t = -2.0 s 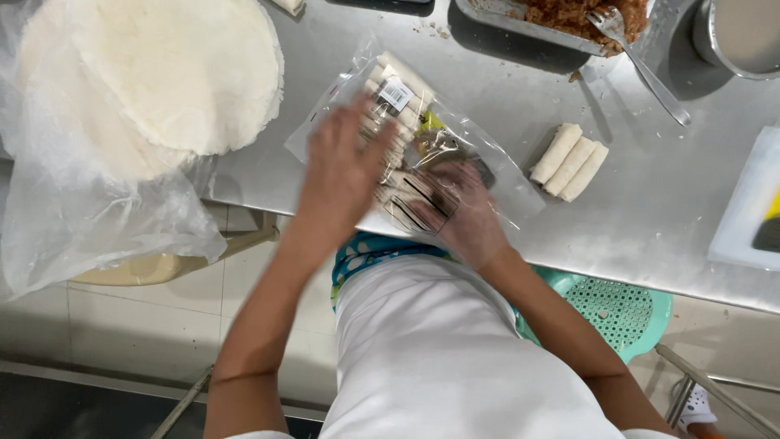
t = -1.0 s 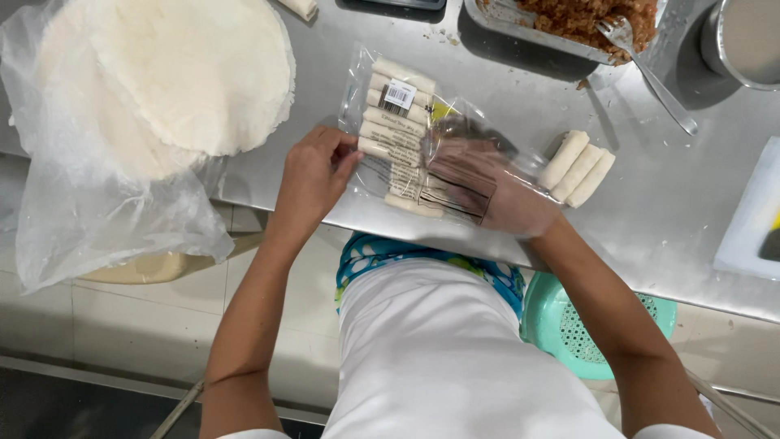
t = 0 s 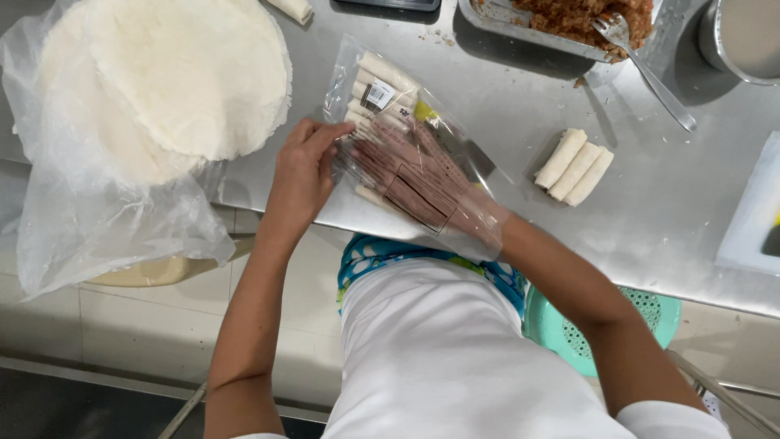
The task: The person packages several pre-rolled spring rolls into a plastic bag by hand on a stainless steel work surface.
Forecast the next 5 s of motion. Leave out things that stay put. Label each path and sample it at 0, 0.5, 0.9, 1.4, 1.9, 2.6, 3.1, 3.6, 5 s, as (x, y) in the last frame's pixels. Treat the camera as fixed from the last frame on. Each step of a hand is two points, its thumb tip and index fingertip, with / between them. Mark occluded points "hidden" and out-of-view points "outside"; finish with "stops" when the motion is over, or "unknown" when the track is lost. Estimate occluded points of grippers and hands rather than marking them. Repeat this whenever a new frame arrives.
bunch of spring rolls: (380, 185) (371, 177) (359, 177) (360, 177) (353, 176) (352, 171) (358, 171) hidden hidden
trio of spring rolls: (574, 167) (574, 167) (574, 167) (574, 167) (574, 167) (574, 167) (574, 167) (574, 167) (626, 193)
left hand: (330, 151)/(352, 128) (462, 253)/(460, 238) (315, 127)/(315, 111) (348, 146)/(339, 118) (324, 147)/(326, 140) (337, 150)/(331, 125) (344, 156)/(349, 115) (359, 171)/(356, 122) (614, 201)/(623, 162)
right hand: (375, 195)/(359, 163) (422, 226)/(397, 196) (429, 219)/(408, 189) (403, 224)/(374, 193) (399, 234)/(379, 201) (378, 192)/(370, 158) (380, 207)/(373, 185) (385, 212)/(355, 182) (614, 204)/(649, 172)

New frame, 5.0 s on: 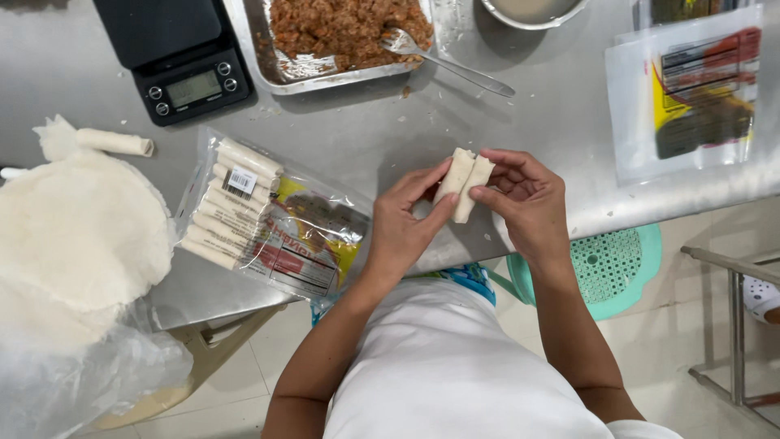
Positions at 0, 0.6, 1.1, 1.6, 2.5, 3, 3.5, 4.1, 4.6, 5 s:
trio of spring rolls: (464, 184) (510, 188) (605, 129) hidden hidden hidden hidden hidden hidden hidden
bunch of spring rolls: hidden hidden hidden hidden (575, 213) (531, 200) (540, 199) (527, 194) (555, 200) (540, 198)
stack of spring rolls: hidden hidden hidden hidden (526, 173) (484, 159) stops
left hand: (457, 195)/(448, 158) (459, 190)/(452, 153) (486, 126)/(502, 114) outside (523, 190)/(519, 111) (477, 192)/(467, 145) (475, 183)/(477, 157) (490, 200)/(480, 157) (489, 170)/(487, 134) (495, 193)/(493, 154)
right hand: (469, 193)/(487, 150) (507, 169)/(502, 153) (573, 106)/(587, 99) unknown

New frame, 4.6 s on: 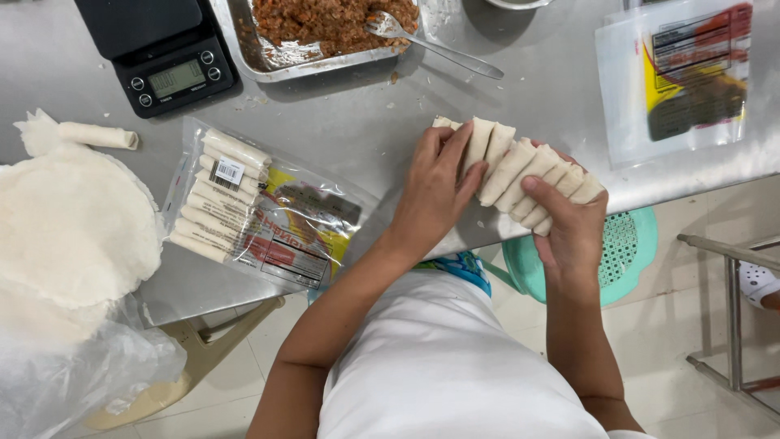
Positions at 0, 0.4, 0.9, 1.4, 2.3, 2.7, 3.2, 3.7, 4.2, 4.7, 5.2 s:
clear printed plastic bag: (268, 210) (268, 210) (268, 210) (268, 210) (280, 216) (280, 217) (275, 207) (302, 201) (272, 200) (265, 215) (283, 210)
bunch of spring rolls: (539, 185) (524, 183) (461, 222) (418, 259) (370, 244) (265, 218) (222, 208) hidden hidden hidden hidden
single spring roll: hidden hidden hidden (483, 166) (483, 166) (483, 166) (483, 166) (483, 166) (505, 185) (373, 213) (423, 252)
left hand: (474, 157)/(470, 120) (479, 180)/(476, 141) (422, 205)/(416, 168) (425, 268)/(406, 225) (373, 271)/(368, 266) (367, 281)/(370, 279) (378, 262)/(377, 254) (269, 193)/(234, 155) (349, 247)/(360, 239) (348, 282)/(353, 284) (357, 269)/(356, 271)
right hand: (518, 172)/(541, 155) (523, 177)/(539, 157) (448, 230)/(453, 176) (436, 277)/(438, 219) (383, 270)/(394, 220) (287, 231)/(283, 178) (264, 224)/(257, 170) (385, 236)/(372, 232) (497, 199)/(524, 177) (376, 215)/(381, 207) (433, 246)/(426, 231)

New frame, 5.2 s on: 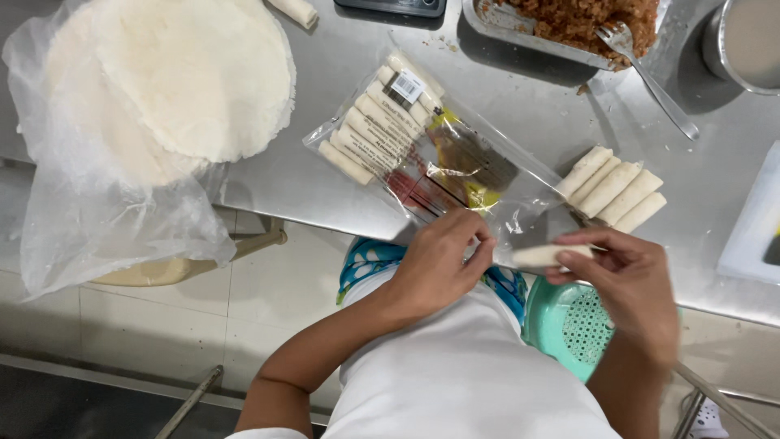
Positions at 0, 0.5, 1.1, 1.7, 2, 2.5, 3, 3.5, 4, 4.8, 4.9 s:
single spring roll: (551, 256) (417, 196) (391, 175) (380, 176) (382, 172) (379, 171) (374, 163) hidden hidden hidden hidden
left hand: (491, 242)/(487, 243) (509, 272)/(508, 271) (506, 270)/(501, 268) (454, 233)/(445, 203) (330, 129)/(334, 111) (343, 145)/(344, 127) (347, 155)/(346, 125) (500, 251)/(498, 230) (503, 235)/(497, 235) (498, 260)/(504, 246) (492, 262)/(496, 251)
right hand: (565, 255)/(564, 238) (441, 207)/(433, 195) (426, 193)/(399, 166) (404, 193)/(393, 159) (403, 185)/(391, 160) (418, 192)/(408, 172) (458, 184)/(450, 173) (455, 187)/(450, 179) (436, 173)/(442, 161) (394, 196)/(392, 162) (387, 203)/(382, 169)

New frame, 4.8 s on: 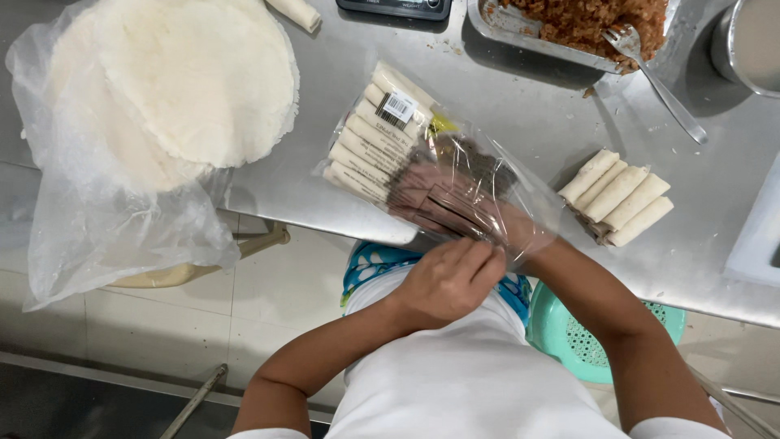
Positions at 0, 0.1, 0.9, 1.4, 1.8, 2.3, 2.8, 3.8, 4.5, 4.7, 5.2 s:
clear printed plastic bag: (436, 168) (425, 167) (414, 166) (403, 156) (397, 149) stops
stack of spring rolls: (617, 196) (617, 196) (617, 196) (617, 196) (630, 203) (650, 210) (709, 242) (689, 251) (675, 241) (676, 241) (693, 252)
left hand: (496, 269)/(503, 254) (491, 270)/(495, 259) (364, 121)/(350, 72) (390, 113)/(379, 61) (590, 191)/(606, 155) (631, 218)/(652, 183) (673, 265)/(713, 230) (630, 206)/(649, 167) (608, 201)/(622, 167) (623, 220)/(643, 189) (665, 232)/(675, 200)
right hand: (394, 202)/(392, 168) (386, 209)/(381, 175) (400, 199)/(378, 165) (480, 265)/(443, 236) (645, 222)/(675, 200) (642, 228)/(674, 199) (703, 235)/(707, 210) (695, 232)/(700, 208) (674, 214)/(698, 198) (666, 220)/(690, 206) (687, 241)/(715, 219)

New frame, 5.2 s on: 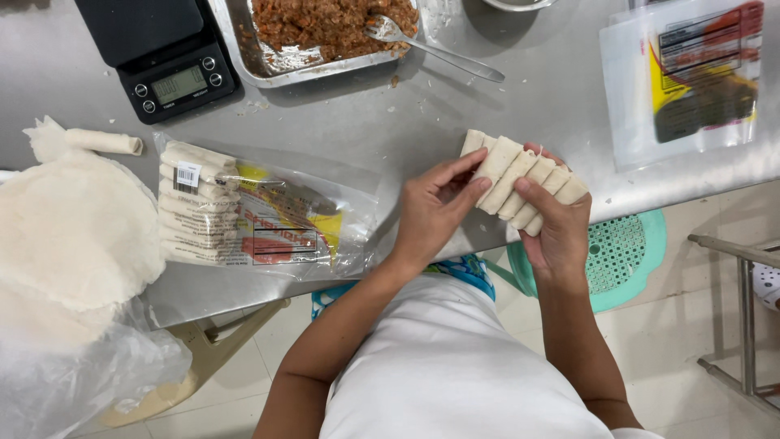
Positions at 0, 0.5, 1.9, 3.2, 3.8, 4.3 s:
clear printed plastic bag: (261, 210) (261, 210) (261, 210) (271, 206) (282, 199) (272, 195)
stack of spring rolls: (526, 185) (534, 191) (442, 238) (264, 221) (269, 204) (253, 196)
left hand: (491, 181)/(486, 147) (475, 164)/(469, 129) (420, 262)/(393, 222) (343, 274)/(341, 268) (345, 257)/(346, 251) (302, 232)/(266, 190)
right hand: (515, 179)/(537, 143) (520, 185)/(546, 151) (464, 252)/(470, 196) (294, 225)/(297, 175) (299, 213)/(293, 163) (315, 225)/(297, 167)

